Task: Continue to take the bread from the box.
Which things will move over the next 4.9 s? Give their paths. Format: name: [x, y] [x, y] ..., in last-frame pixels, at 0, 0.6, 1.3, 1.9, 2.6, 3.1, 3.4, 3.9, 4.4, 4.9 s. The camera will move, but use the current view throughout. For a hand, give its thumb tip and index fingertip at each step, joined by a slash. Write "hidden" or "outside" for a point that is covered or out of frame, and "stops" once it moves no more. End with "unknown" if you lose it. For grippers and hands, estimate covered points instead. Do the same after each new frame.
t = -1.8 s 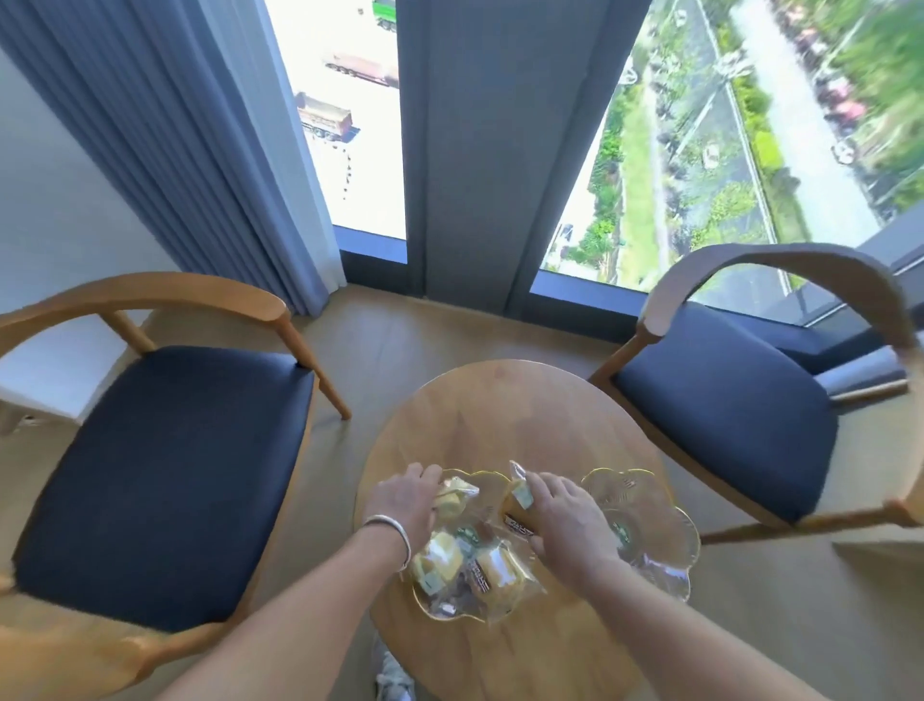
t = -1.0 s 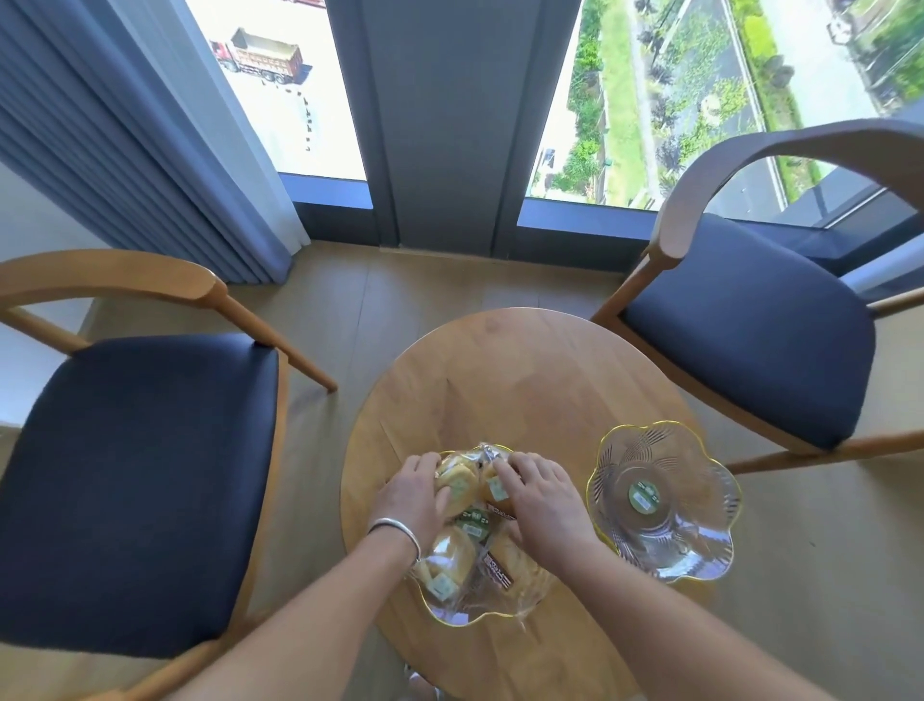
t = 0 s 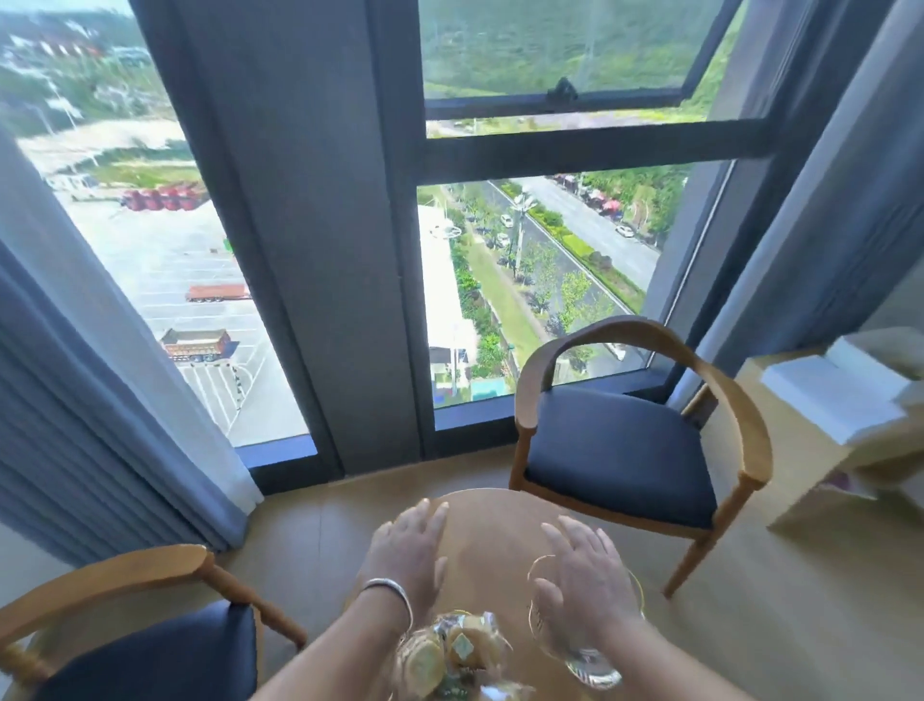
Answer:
left hand: [448, 551]/[444, 495] [676, 572]/[686, 509] outside outside outside outside outside outside outside [914, 288]/[895, 269]
right hand: [532, 573]/[540, 519] [784, 649]/[816, 597] outside outside outside outside outside outside outside outside

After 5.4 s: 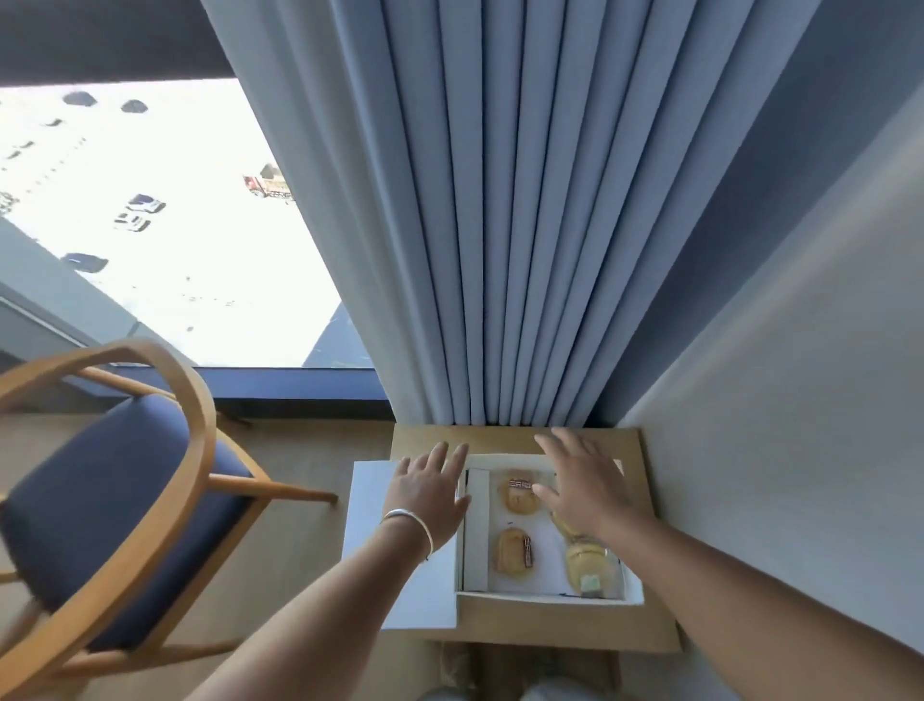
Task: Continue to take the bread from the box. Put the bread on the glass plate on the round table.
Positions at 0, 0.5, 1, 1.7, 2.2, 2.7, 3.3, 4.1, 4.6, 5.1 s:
wrapped bun with dark red label: [514, 551] [514, 551] [524, 555] [475, 523] [242, 580] outside outside outside outside hidden
wrapped golden swirl bun: [520, 493] [520, 493] [511, 499] [506, 437] [336, 479] outside outside outside outside outside
left hand: [470, 489]/[462, 436] [508, 554]/[500, 516] [512, 567]/[507, 523] [472, 545]/[457, 487] [270, 596]/[211, 552] outside outside outside outside unknown
right hand: [532, 481]/[538, 431] [531, 517]/[520, 471] [531, 511]/[508, 476] [521, 466]/[498, 408] [374, 470]/[320, 439] outside outside outside outside outside

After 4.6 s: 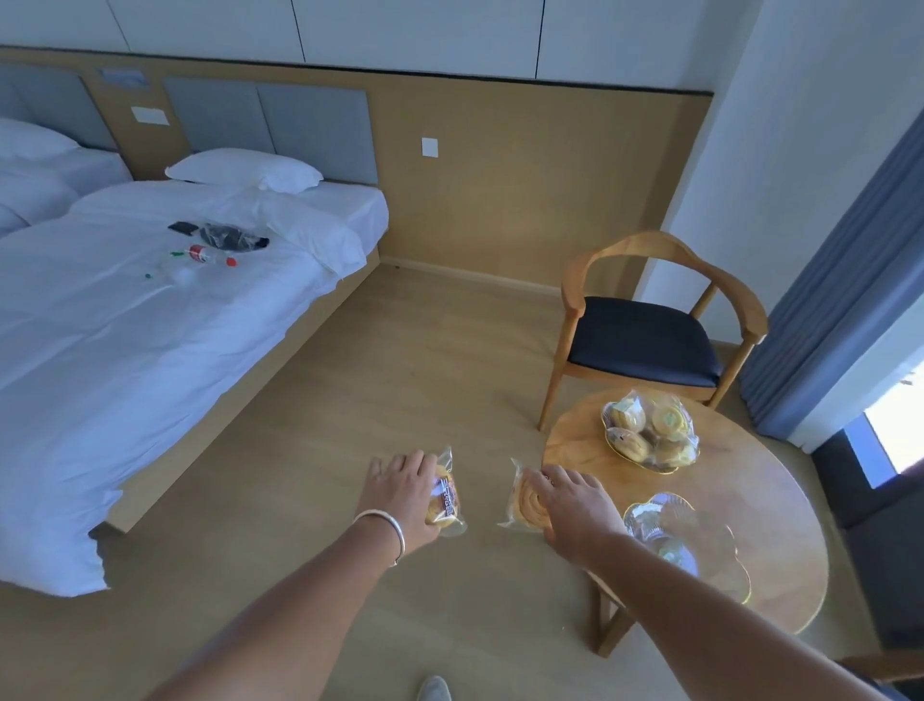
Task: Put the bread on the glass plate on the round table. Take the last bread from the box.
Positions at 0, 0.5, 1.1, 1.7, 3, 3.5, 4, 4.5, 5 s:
wrapped bun with dark red label: [442, 496] [439, 401] [593, 347] [750, 423] [656, 528] [682, 512] [695, 471] hidden hidden
wrapped golden swirl bun: [530, 502] [508, 410] [647, 374] [839, 511] [664, 550] [695, 536] [715, 512] hidden hidden
left hand: [441, 521]/[429, 466] [433, 427]/[432, 387] [576, 372]/[589, 335] [716, 455]/[759, 423] [639, 537]/[664, 538] [662, 527]/[701, 522] [825, 516]/[906, 509] outside outside
right hand: [546, 519]/[524, 461] [524, 439]/[513, 391] [647, 411]/[655, 371] [807, 561]/[853, 530] [651, 565]/[672, 551] [677, 554]/[720, 549] [834, 558]/outside outside outside

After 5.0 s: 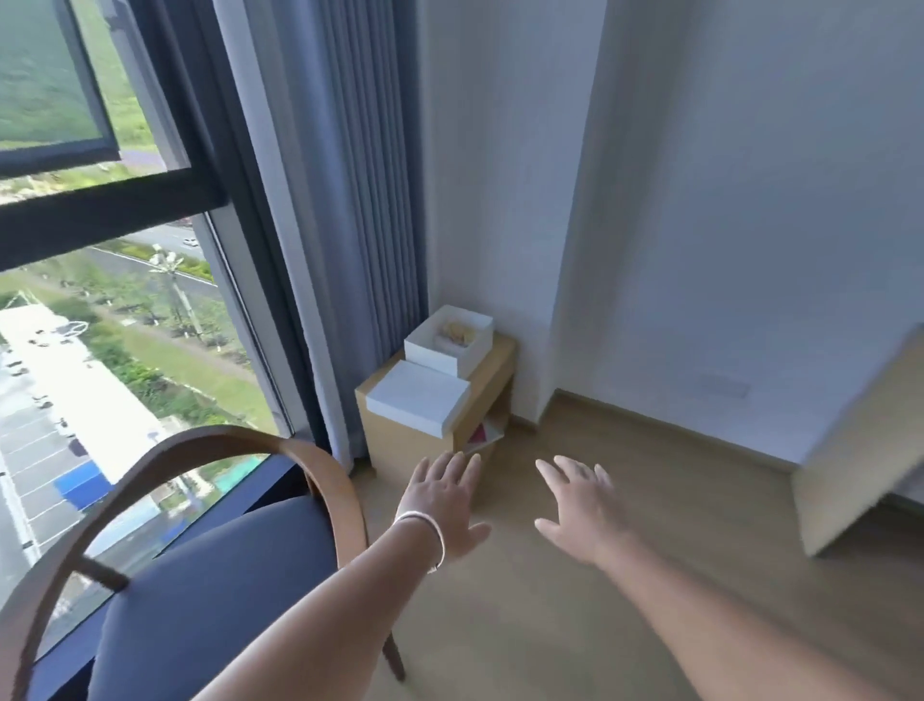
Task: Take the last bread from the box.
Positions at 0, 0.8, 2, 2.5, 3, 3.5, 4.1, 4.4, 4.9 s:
left hand: [492, 517]/[478, 446] [567, 378]/[558, 338] [538, 261]/[524, 239] [479, 269]/[458, 252] [440, 285]/[414, 274] [447, 301]/[422, 296] [471, 330]/[450, 344] [471, 333]/[461, 346] [474, 329]/[468, 338]
right hand: [533, 516]/[539, 454] [607, 382]/[612, 348] [556, 256]/[550, 237] [501, 262]/[488, 245] [466, 276]/[448, 263] [462, 286]/[444, 278] [459, 321]/[439, 320] [458, 330]/[437, 332] [456, 327]/[443, 325]

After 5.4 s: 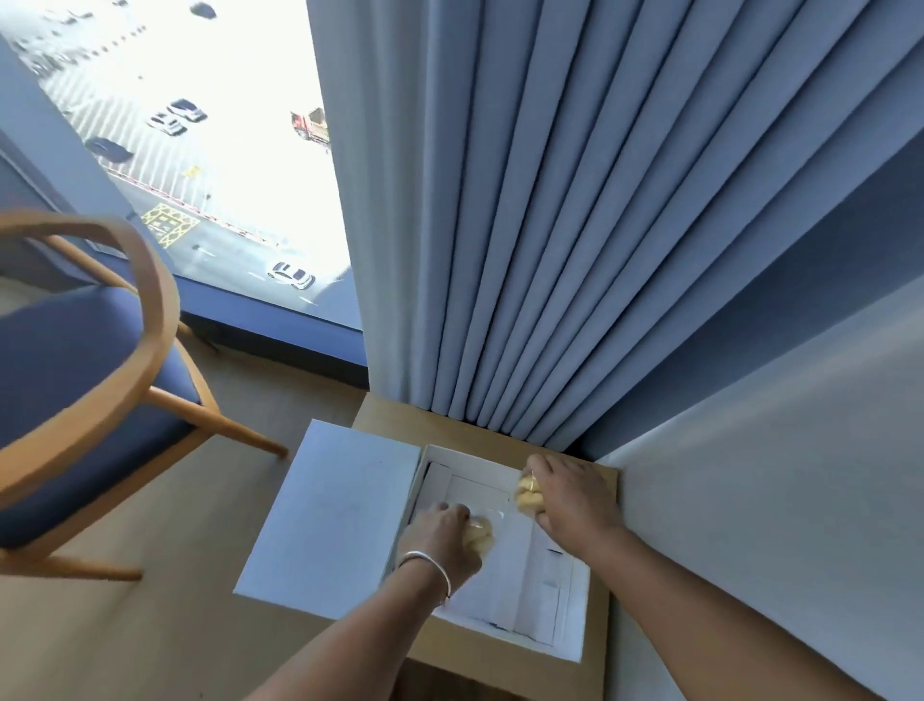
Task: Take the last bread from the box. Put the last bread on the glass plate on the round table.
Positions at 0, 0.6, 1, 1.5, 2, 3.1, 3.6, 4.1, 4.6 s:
wrapped yellow bun with green label: [478, 536] [126, 554] outside hidden hidden hidden hidden hidden outside
wrapped yellow bun with green label: [530, 494] [264, 482] outside outside outside hidden hidden outside outside
left hand: [469, 545]/[470, 520] [138, 578]/[120, 544] outside unknown
right hand: [534, 510]/[529, 477] [287, 488]/[265, 447] outside outside unknown

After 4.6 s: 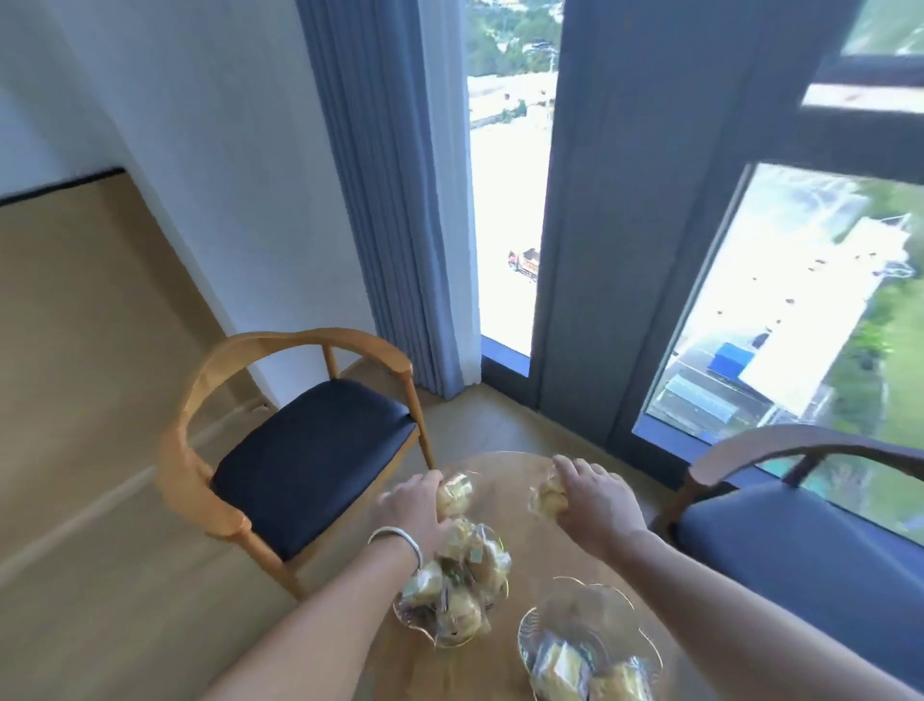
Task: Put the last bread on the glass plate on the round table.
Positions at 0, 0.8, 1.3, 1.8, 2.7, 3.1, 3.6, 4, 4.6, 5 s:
wrapped yellow bun with green label: [453, 494] [579, 552] [577, 596] [579, 603] [568, 608] stops
wrapped yellow bun with green label: [549, 497] [645, 584] [608, 613] [600, 616] [614, 624] stops
left hand: [453, 512]/[445, 481] [571, 564]/[568, 534] [578, 605]/[574, 583] [584, 609]/[575, 586] [550, 523]/[540, 467] [550, 488]/[540, 425] [500, 528]/[487, 473] [429, 601]/[417, 549] [452, 638]/[463, 585] [463, 641]/[465, 586]
right hand: [562, 500]/[554, 458] [655, 601]/[654, 557] [627, 621]/[619, 576] [606, 623]/[607, 577] [604, 571]/[634, 517] [618, 542]/[649, 484] [599, 587]/[627, 531] [594, 686]/[618, 627] outside/[613, 670] outside/[554, 645]

